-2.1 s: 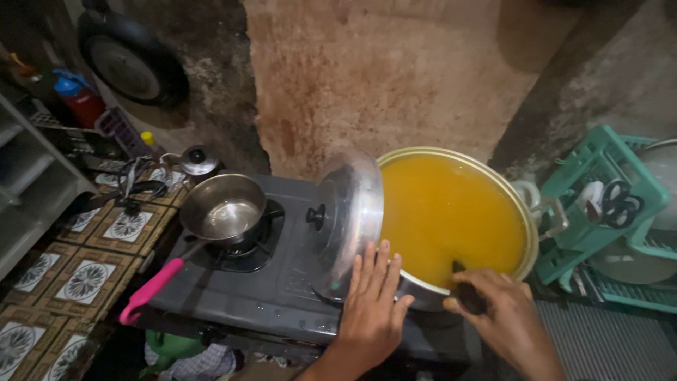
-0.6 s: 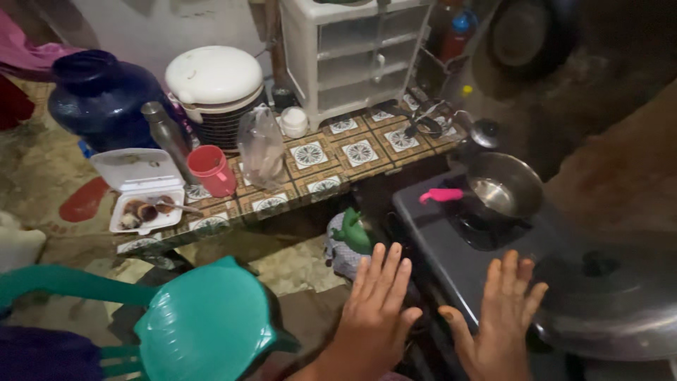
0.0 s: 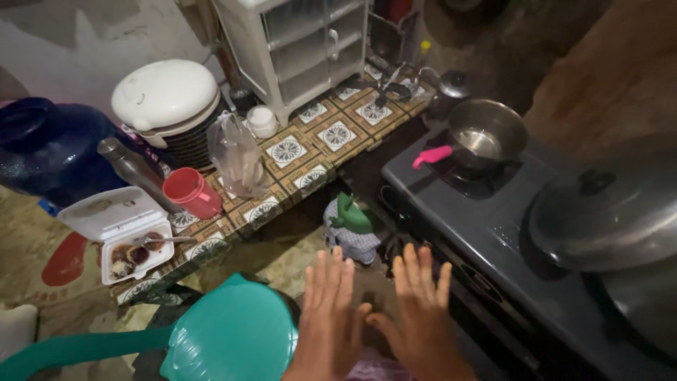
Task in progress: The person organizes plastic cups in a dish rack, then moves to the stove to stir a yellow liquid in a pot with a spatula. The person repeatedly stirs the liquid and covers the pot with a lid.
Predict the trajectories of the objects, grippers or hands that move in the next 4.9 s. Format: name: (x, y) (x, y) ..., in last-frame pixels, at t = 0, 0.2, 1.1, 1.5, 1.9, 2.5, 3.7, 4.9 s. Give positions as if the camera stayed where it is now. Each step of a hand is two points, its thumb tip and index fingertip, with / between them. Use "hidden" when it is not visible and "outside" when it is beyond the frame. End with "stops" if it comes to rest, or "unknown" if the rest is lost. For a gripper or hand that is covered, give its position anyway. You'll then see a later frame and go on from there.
left hand: (367, 306)/(350, 261) (354, 309)/(332, 266) (416, 302)/(394, 264) (427, 301)/(404, 263) (423, 301)/(398, 264) (419, 300)/(402, 258) outside outside
right hand: (371, 315)/(398, 262) (363, 311)/(389, 256) (437, 304)/(440, 245) (445, 303)/(447, 245) (448, 297)/(465, 237) (444, 305)/(489, 262) outside outside

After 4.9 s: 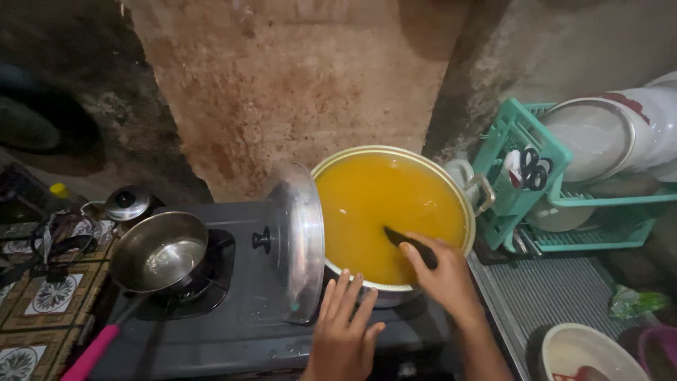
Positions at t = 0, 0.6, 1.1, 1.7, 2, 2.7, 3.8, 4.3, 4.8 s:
black plastic spatula: (397, 237) (380, 260) (393, 246) (440, 236) (435, 233) (383, 232) (391, 264) (420, 246) (447, 242)
left hand: (380, 326)/(372, 293) (382, 324)/(375, 290) (384, 323)/(378, 288) (386, 323)/(379, 286) (386, 321)/(379, 285) (367, 327)/(358, 290) (382, 331)/(372, 293) stops
right hand: (405, 246)/(409, 234) (399, 269)/(400, 256) (414, 255)/(416, 246) (454, 245)/(461, 234) (446, 241)/(452, 233) (391, 241)/(396, 229) (420, 271)/(419, 260) (440, 254)/(445, 243) (462, 251)/(470, 240)

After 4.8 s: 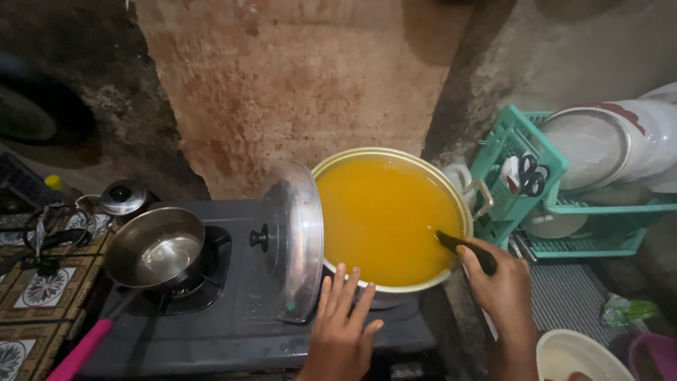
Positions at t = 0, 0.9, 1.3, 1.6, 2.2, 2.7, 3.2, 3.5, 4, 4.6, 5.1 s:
black plastic spatula: (447, 240) (392, 262) (371, 263) (373, 252) (396, 232) (440, 237) (407, 254) (374, 266) (363, 273) (439, 278) (443, 248)
left hand: (380, 322)/(371, 286) (374, 322)/(365, 286) (370, 323)/(359, 288) (367, 323)/(357, 288) (369, 326)/(356, 290) (366, 328)/(356, 292) (328, 332)/(322, 293) (315, 344)/(312, 304) (336, 345)/(333, 306) (389, 334)/(386, 301) (392, 334)/(391, 308)
right hand: (462, 250)/(469, 239) (413, 273)/(415, 259) (395, 272)/(397, 259) (394, 258)/(397, 248) (410, 239)/(416, 231) (452, 244)/(460, 235) (413, 267)/(425, 254) (382, 279)/(393, 266) (385, 277)/(390, 267) (467, 277)/(470, 269) (454, 268)/(460, 251)

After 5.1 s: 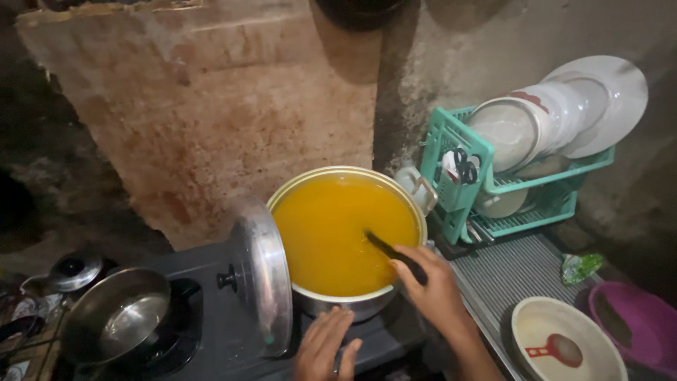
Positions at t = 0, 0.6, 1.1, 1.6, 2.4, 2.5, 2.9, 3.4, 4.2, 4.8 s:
black plastic spatula: (383, 247) (384, 246) (377, 250) (375, 253) (376, 250) (375, 249) (373, 258) (372, 258) (364, 257) (342, 275)
left hand: (354, 341)/(348, 315) (421, 333)/(404, 282) (424, 334)/(406, 294) (428, 351)/(397, 286) (429, 344)/(396, 289) (427, 352)/(399, 288) (426, 353)/(394, 286) (424, 353)/(393, 287) (396, 325)/(400, 302) (369, 349)/(366, 313)
right hand: (396, 263)/(399, 246) (420, 316)/(423, 289) (411, 313)/(411, 296) (406, 316)/(408, 296) (408, 314)/(409, 295) (418, 313)/(411, 294) (404, 315)/(404, 293) (410, 318)/(404, 299) (395, 327)/(395, 307) (359, 360)/(355, 339)

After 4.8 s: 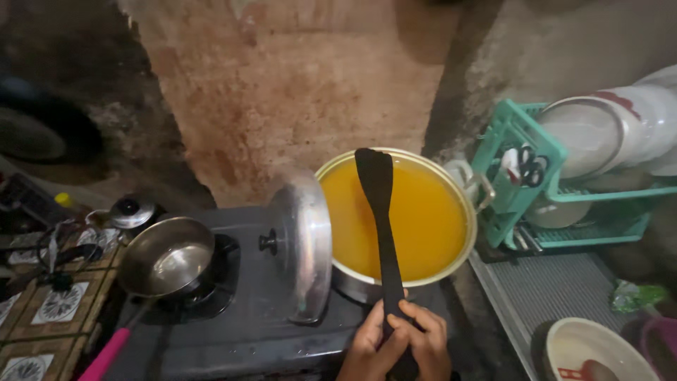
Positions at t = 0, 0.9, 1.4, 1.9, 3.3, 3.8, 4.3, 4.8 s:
black plastic spatula: (387, 252) (212, 246) (192, 270) (192, 261) (189, 266) stops
large metal pot lid with black knob: (298, 244) (281, 244) (279, 246) (279, 246) (290, 242) (280, 216) (394, 200) (394, 196)
left hand: (406, 329)/(406, 293) (220, 326)/(229, 308) (205, 324)/(212, 307) (200, 315)/(207, 297) (209, 322)/(185, 284) (250, 295)/(225, 255) (334, 278)/(324, 234) (344, 273)/(332, 232)
right hand: (393, 337)/(392, 316) (243, 257)/(238, 232) (181, 280)/(191, 244) (165, 311)/(180, 275) (248, 246)/(256, 247) (276, 213)/(270, 200) (387, 179)/(384, 169) (386, 176)/(384, 172)

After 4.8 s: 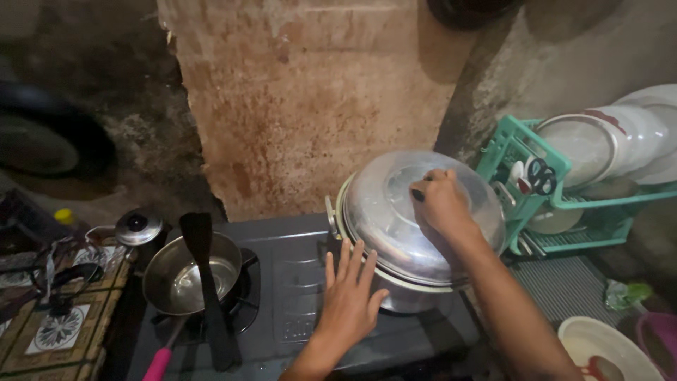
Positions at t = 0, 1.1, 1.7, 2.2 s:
left hand: (386, 294)/(372, 253) (330, 326)/(315, 287) (404, 379)/(402, 333) outside
right hand: (415, 195)/(411, 191) (391, 294)/(403, 256) outside outside

